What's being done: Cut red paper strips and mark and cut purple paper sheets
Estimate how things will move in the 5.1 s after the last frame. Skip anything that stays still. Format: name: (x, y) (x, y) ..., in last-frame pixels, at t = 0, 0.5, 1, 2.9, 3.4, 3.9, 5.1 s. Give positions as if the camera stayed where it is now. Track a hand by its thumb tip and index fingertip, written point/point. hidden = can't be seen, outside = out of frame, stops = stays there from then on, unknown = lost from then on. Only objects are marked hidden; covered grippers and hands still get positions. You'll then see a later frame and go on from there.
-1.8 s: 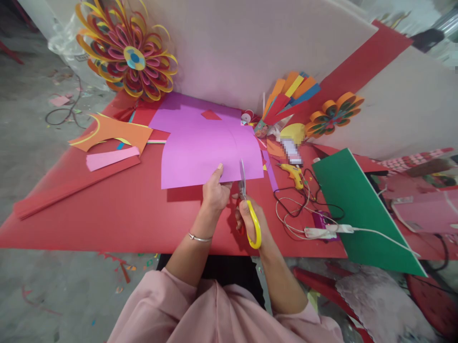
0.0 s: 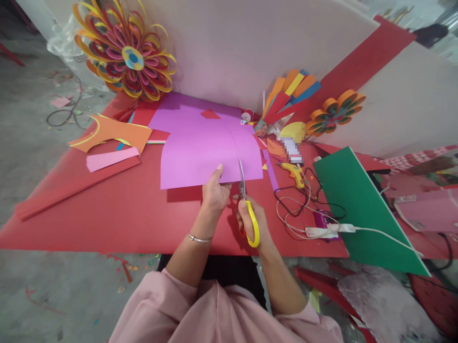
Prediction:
purple paper sheet with a drawn line: (210, 151) (212, 151) (212, 151) (221, 141) (222, 145) stops
scissors with yellow and red handles: (245, 200) (245, 196) stops
left hand: (223, 164)/(221, 164) (223, 164)/(223, 166) (223, 165)/(223, 166) (214, 153)/(227, 144) (212, 155)/(228, 148) (217, 155)/(233, 158) (220, 158)/(230, 157)
right hand: (240, 198)/(233, 201) (239, 194)/(232, 199) (241, 192)/(232, 199) (243, 188)/(229, 190) (244, 194)/(232, 193) (243, 192)/(231, 193) (241, 190)/(230, 192)

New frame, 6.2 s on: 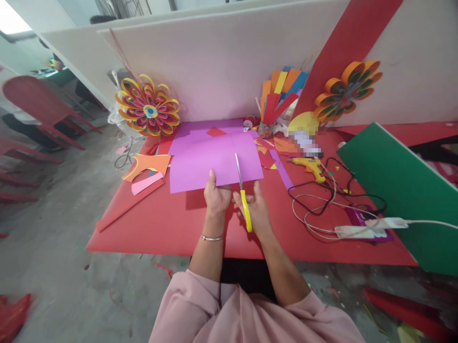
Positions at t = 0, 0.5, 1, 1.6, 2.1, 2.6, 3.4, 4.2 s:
purple paper sheet with a drawn line: (215, 157) (219, 156) (214, 163) (200, 177) (195, 179) (203, 181) (204, 181) hidden
scissors with yellow and red handles: (242, 191) (246, 197) (260, 215) (249, 233) (243, 242) (238, 238) (244, 230) (254, 212)
left hand: (211, 169)/(219, 160) (212, 171)/(218, 162) (211, 186)/(218, 181) (206, 198)/(214, 194) (202, 203)/(211, 197) (205, 210)/(217, 204) (211, 213)/(223, 209) unknown
right hand: (231, 194)/(253, 178) (239, 201)/(238, 195) (257, 211)/(249, 213) (244, 230)/(239, 233) (241, 237)/(232, 241) (232, 227)/(226, 239) (239, 224)/(235, 240) (247, 215)/(249, 222)

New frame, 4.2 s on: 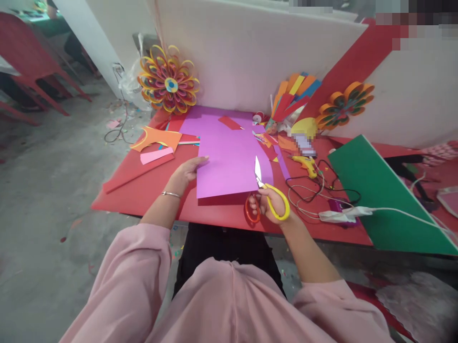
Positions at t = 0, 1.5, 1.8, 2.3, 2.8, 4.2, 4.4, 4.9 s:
purple paper sheet with a drawn line: hidden (261, 61) (267, 14) (283, 27) (275, 23) (259, 39) (257, 40) (264, 43)
scissors with yellow and red handles: (261, 189) (290, 193) (297, 198) (304, 199) (300, 196) (292, 195) stops
right hand: (256, 191)/(255, 197) (272, 198)/(268, 195) (276, 205)/(273, 203) (279, 204)/(282, 205) (279, 201)/(275, 201) (275, 202)/(269, 200) stops

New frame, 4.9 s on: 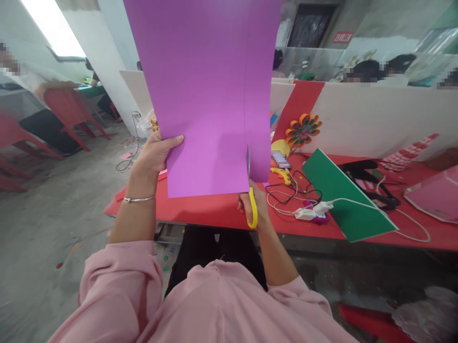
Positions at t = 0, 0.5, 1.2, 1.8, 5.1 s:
purple paper sheet with a drawn line: (211, 104) (215, 111) (217, 111) (218, 115) (213, 120)
scissors with yellow and red handles: (250, 185) (249, 180) (244, 163) (243, 161) (238, 160)
left hand: (186, 140)/(182, 130) (194, 140)/(192, 133) (202, 131)/(199, 126) (203, 133)/(201, 129) (201, 137)/(200, 135)
right hand: (237, 190)/(236, 191) (238, 183)/(236, 184) (234, 164)/(235, 168) (234, 161)/(234, 166) (232, 158)/(230, 159)

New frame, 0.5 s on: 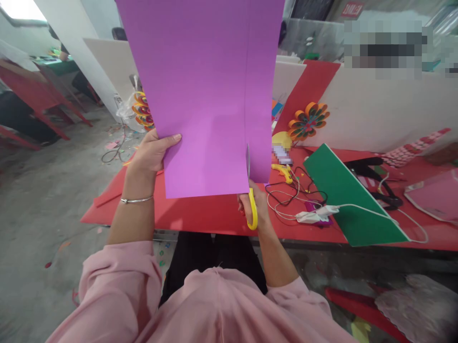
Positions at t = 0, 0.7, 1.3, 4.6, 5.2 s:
purple paper sheet with a drawn line: (209, 100) (212, 98) (213, 103) (207, 110) (209, 118)
scissors with yellow and red handles: (250, 186) (244, 163) (242, 160) (237, 158) (234, 154)
left hand: (182, 139)/(180, 129) (193, 124)/(189, 117) (195, 126)/(193, 120) (193, 131)/(192, 128) (196, 135)/(196, 132)
right hand: (237, 190)/(235, 189) (233, 164)/(233, 167) (232, 160)/(232, 165) (230, 155)/(227, 156) (225, 156)/(224, 154)

